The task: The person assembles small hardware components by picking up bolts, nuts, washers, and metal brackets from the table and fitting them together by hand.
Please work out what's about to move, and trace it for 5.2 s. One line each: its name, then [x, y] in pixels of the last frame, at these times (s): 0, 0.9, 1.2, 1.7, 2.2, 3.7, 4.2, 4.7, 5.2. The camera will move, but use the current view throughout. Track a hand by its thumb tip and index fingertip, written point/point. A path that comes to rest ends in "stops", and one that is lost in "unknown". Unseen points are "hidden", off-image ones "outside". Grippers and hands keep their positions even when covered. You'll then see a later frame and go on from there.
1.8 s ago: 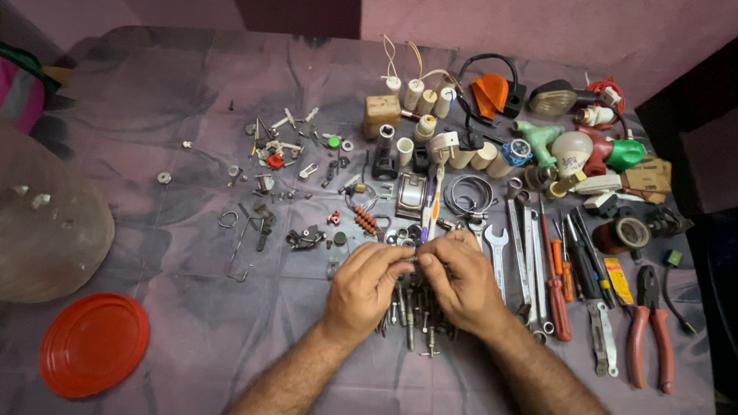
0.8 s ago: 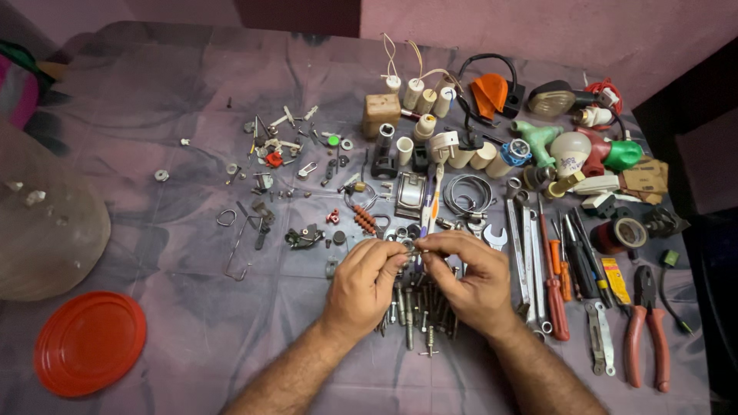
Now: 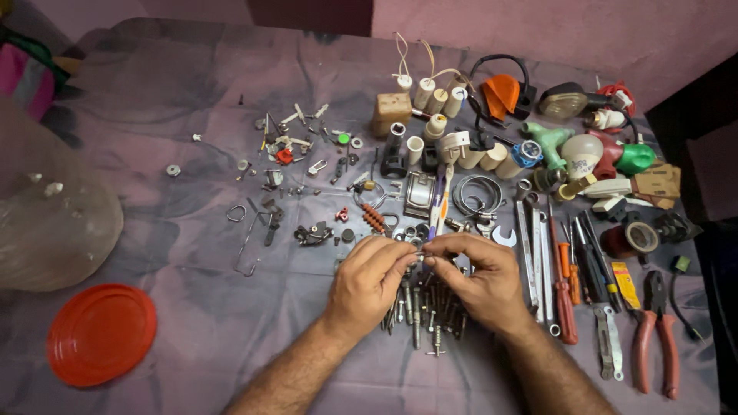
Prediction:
small steel nut: [420, 254] [421, 259] [421, 260] [382, 239] [345, 219] [421, 234] hidden hidden hidden
left hand: [412, 257]/[408, 249] [417, 263]/[413, 252] [415, 263]/[413, 252] [406, 249]/[409, 227] [354, 216]/[354, 204] [419, 232]/[417, 225] [376, 220]/[376, 210] [375, 275]/[365, 242] [362, 265]/[355, 240]
right hand: [432, 262]/[432, 245] [429, 261]/[435, 261] [430, 264]/[435, 265] [440, 278]/[446, 264] [431, 318]/[440, 306] [475, 237]/[490, 231] [459, 246]/[475, 241] [436, 253]/[445, 246] [439, 253]/[446, 246]

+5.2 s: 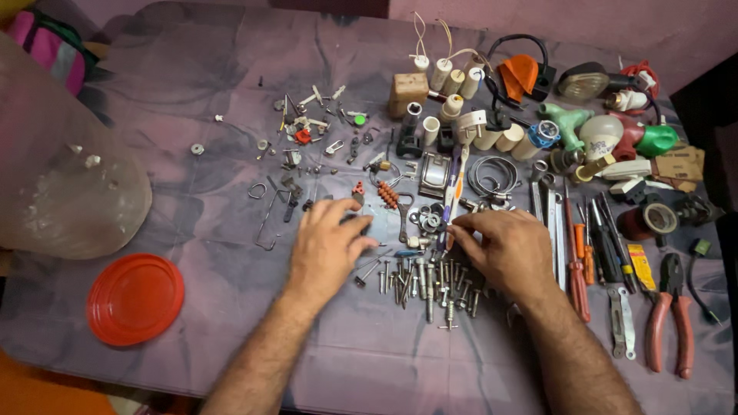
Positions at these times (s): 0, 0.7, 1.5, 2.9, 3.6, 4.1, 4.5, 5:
black metal lever mechanism: [325, 211] [325, 211] [335, 215] [319, 239] [308, 231] [301, 231] [319, 242] [326, 237]
small grey metal bracket: [350, 247] [350, 247] [350, 247] [350, 247] [352, 254] [438, 205] [416, 225] [543, 247]
left hand: [376, 242]/[369, 218] [321, 244]/[315, 234] [330, 223]/[336, 209] [327, 240]/[313, 223] [314, 230]/[303, 210] [310, 227]/[296, 210] [328, 239]/[316, 220] [337, 236]/[329, 218]
right hand: [452, 231]/[459, 224] [438, 242]/[439, 231] [437, 245]/[435, 233] [378, 265]/[370, 240] [362, 257]/[341, 246] [431, 213]/[429, 204] [411, 236]/[412, 211] [546, 262]/[556, 247]

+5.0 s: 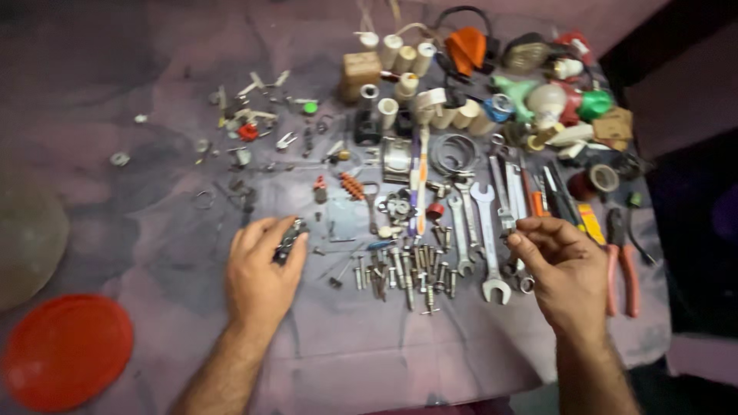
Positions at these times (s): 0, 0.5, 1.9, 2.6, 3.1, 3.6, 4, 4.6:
small grey metal bracket: [507, 224] [538, 226] [572, 271] [554, 268] stops
small dark metal clip: [236, 184] [236, 184] [236, 184] [236, 184] [232, 184] [288, 195] [497, 308] [570, 307]
left hand: [303, 238]/[292, 220] [311, 233]/[299, 214] [309, 230]/[297, 213] [275, 223]/[262, 208] [244, 194]/[228, 177] [281, 204]/[274, 202] [506, 334]/[525, 310] [509, 358]/[525, 340]
right hand: [514, 239]/[521, 224] [545, 243]/[551, 230] [577, 280]/[586, 272] [558, 278]/[559, 280] [575, 281]/[577, 282] [562, 302]/[567, 300] [516, 313]/[509, 302] [591, 312]/[601, 317]

